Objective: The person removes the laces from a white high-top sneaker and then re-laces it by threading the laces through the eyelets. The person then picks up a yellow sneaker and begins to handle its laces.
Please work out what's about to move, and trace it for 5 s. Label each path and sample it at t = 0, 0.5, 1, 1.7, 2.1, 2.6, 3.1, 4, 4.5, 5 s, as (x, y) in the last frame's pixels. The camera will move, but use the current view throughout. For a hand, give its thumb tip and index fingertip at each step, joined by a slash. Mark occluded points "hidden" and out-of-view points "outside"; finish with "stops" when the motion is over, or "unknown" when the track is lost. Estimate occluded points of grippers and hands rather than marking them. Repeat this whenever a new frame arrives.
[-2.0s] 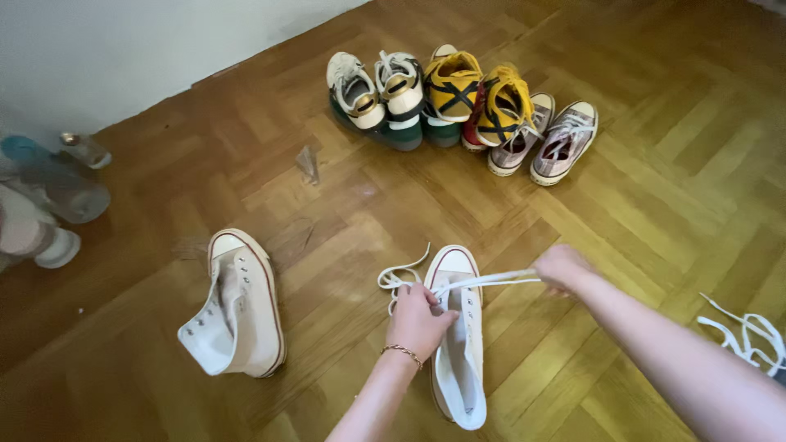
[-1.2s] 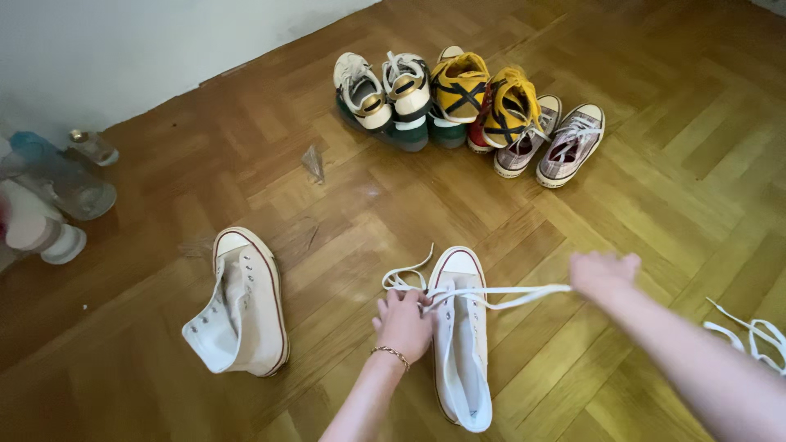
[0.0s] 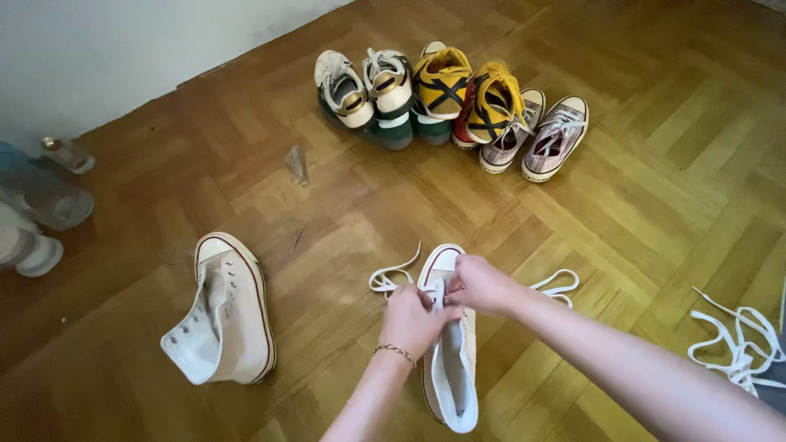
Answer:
white high-top sneaker: (450, 341) (452, 336) (455, 335) (452, 338) (451, 340) (450, 339) (452, 332) (453, 327) (454, 325) (461, 329)
white shoelace: (436, 289) (442, 283) (459, 276) (482, 265) (530, 275) (537, 285) (539, 284) (550, 280) (531, 298) (527, 305)
left hand: (455, 310)/(425, 308) (437, 309)/(426, 313) (443, 311)/(432, 301) (438, 309)/(428, 309) (432, 308)/(425, 310) stops
right hand: (451, 299)/(452, 293) (462, 294)/(454, 282) (476, 282)/(470, 262) (497, 276)/(495, 249) (464, 276)/(468, 270) (444, 293)/(446, 284) (448, 295)/(449, 286) (468, 286)/(466, 271) (492, 273)/(500, 271) (522, 310)/(515, 297)

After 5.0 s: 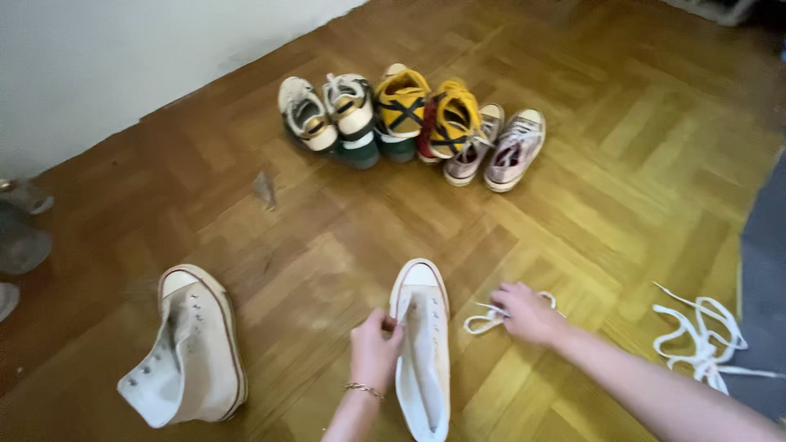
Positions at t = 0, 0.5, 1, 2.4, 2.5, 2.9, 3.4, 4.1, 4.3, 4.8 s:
white high-top sneaker: (421, 347) (489, 388) (489, 388) (304, 403) (263, 403) outside outside outside (148, 398) (148, 398)
white shoelace: (497, 316) (573, 302) (592, 300) (741, 360) stops
left hand: (401, 326)/(395, 329) (497, 299)/(488, 284) (527, 293)/(521, 283) (318, 322)/(312, 313) (279, 324)/(282, 308) (58, 309)/(96, 290) (40, 333)/(59, 321) (9, 398)/(51, 379) (25, 385)/(50, 373) (227, 356)/(226, 354)
right hand: (495, 321)/(489, 308) (578, 297)/(565, 288) (577, 312)/(582, 280) (355, 294)/(367, 277) (306, 301)/(326, 284) (26, 347)/(56, 361) outside/(16, 400) outside outside (364, 330)/(367, 318)

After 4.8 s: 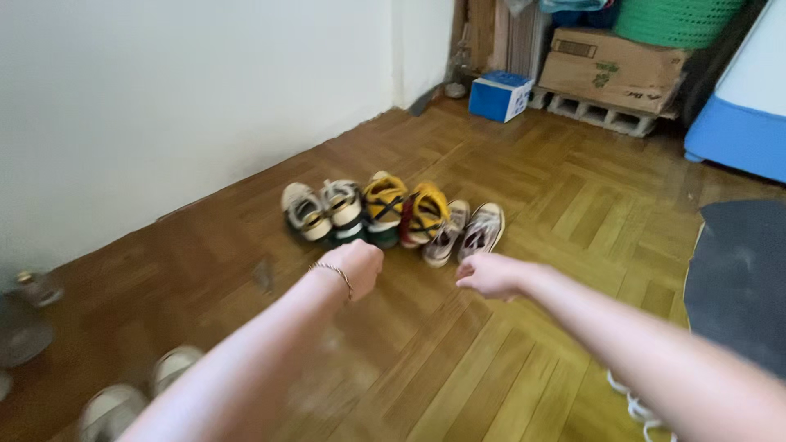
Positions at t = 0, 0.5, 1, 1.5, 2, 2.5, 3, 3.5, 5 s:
yellow sneaker with black stripes: (425, 214) (481, 217) (483, 198) (521, 225) (530, 273) (519, 325) (523, 337) (517, 348) (517, 341)
left hand: (366, 278)/(362, 279) (451, 270)/(466, 220) (457, 237)/(458, 229) (511, 263)/(510, 249) (539, 339)/(534, 324) (531, 402)/(528, 384) (517, 332)/(514, 332) (518, 314)/(511, 311) (502, 343)/(498, 314)
right hand: (464, 285)/(462, 281) (474, 262)/(487, 234) (496, 259)/(496, 231) (531, 248)/(530, 244) (531, 308)/(544, 288) (525, 374)/(540, 342) (536, 347)/(543, 320) (546, 364)/(544, 334) (544, 356)/(546, 352)

